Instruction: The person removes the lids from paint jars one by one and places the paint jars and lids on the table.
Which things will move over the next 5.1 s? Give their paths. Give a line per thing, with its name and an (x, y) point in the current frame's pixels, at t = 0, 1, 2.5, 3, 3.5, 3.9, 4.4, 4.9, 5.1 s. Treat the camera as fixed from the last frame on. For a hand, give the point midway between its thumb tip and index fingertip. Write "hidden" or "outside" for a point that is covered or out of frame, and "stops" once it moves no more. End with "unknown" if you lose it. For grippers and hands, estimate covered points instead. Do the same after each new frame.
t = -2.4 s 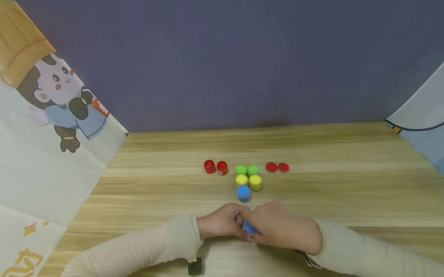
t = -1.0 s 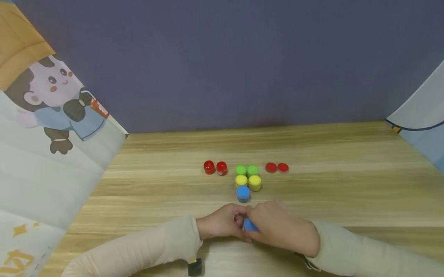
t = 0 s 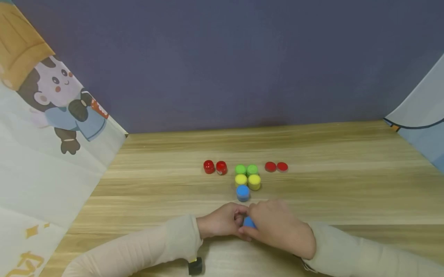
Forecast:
blue paint jar: (245, 225) (246, 228) (227, 206) (219, 191) (217, 181) stops
blue jar lid: (249, 222) (250, 223) (280, 192) (285, 184) (285, 180) stops
left hand: (256, 232) (256, 233) (233, 212) (224, 197) (222, 186) stops
right hand: (251, 229) (251, 229) (284, 196) (289, 188) (289, 184) (290, 184) (289, 183) stops

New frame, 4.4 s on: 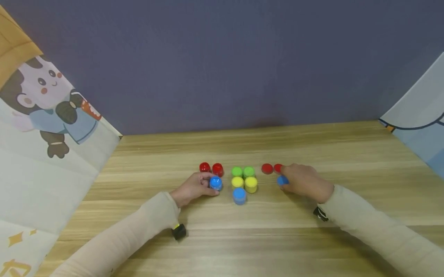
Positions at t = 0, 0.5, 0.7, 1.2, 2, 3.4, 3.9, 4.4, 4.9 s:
blue paint jar: (239, 198) (239, 198) (239, 198) (239, 198) (242, 190) (248, 223) (249, 224) (247, 222) (245, 223)
blue jar lid: (239, 193) (239, 193) (239, 193) (239, 193) (242, 186) (250, 219) stops
left hand: (221, 187) (221, 188) (221, 188) (220, 184) (226, 182) (248, 221) (251, 226) (256, 226) (256, 227)
right hand: (286, 185) (286, 186) (283, 186) (261, 198) (246, 193) (251, 223) stops

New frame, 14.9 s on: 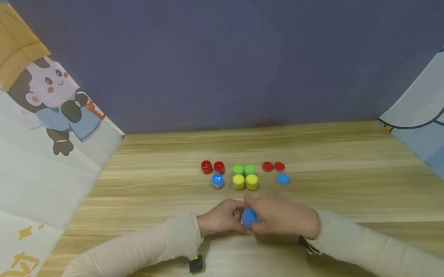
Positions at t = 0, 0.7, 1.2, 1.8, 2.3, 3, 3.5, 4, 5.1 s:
blue paint jar: (246, 222) (238, 214) (227, 208) (214, 202) (210, 199) (206, 190) (202, 184) (204, 180) (205, 178)
blue jar lid: (250, 216) (263, 195) (270, 184) (269, 178) (269, 178) (268, 178) hidden hidden hidden
left hand: (256, 227) (245, 219) (233, 214) (221, 207) (217, 204) (212, 195) (207, 188) (209, 184) (209, 182)
right hand: (254, 222) (264, 199) (273, 187) (271, 180) (271, 180) (268, 182) (256, 186) (254, 186) (253, 184)

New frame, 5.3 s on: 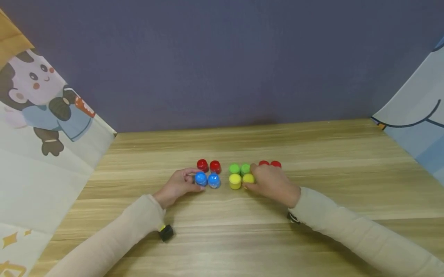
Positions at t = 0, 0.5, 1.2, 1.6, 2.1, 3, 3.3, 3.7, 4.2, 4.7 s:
yellow paint jar with lid: (248, 181) (249, 183) (247, 194) (246, 201) (244, 211) stops
left hand: (204, 182) (204, 177) (213, 183) (225, 194) (236, 210) (241, 217) (243, 218) (246, 218) stops
right hand: (251, 184) (252, 186) (249, 199) (248, 206) (247, 215) stops

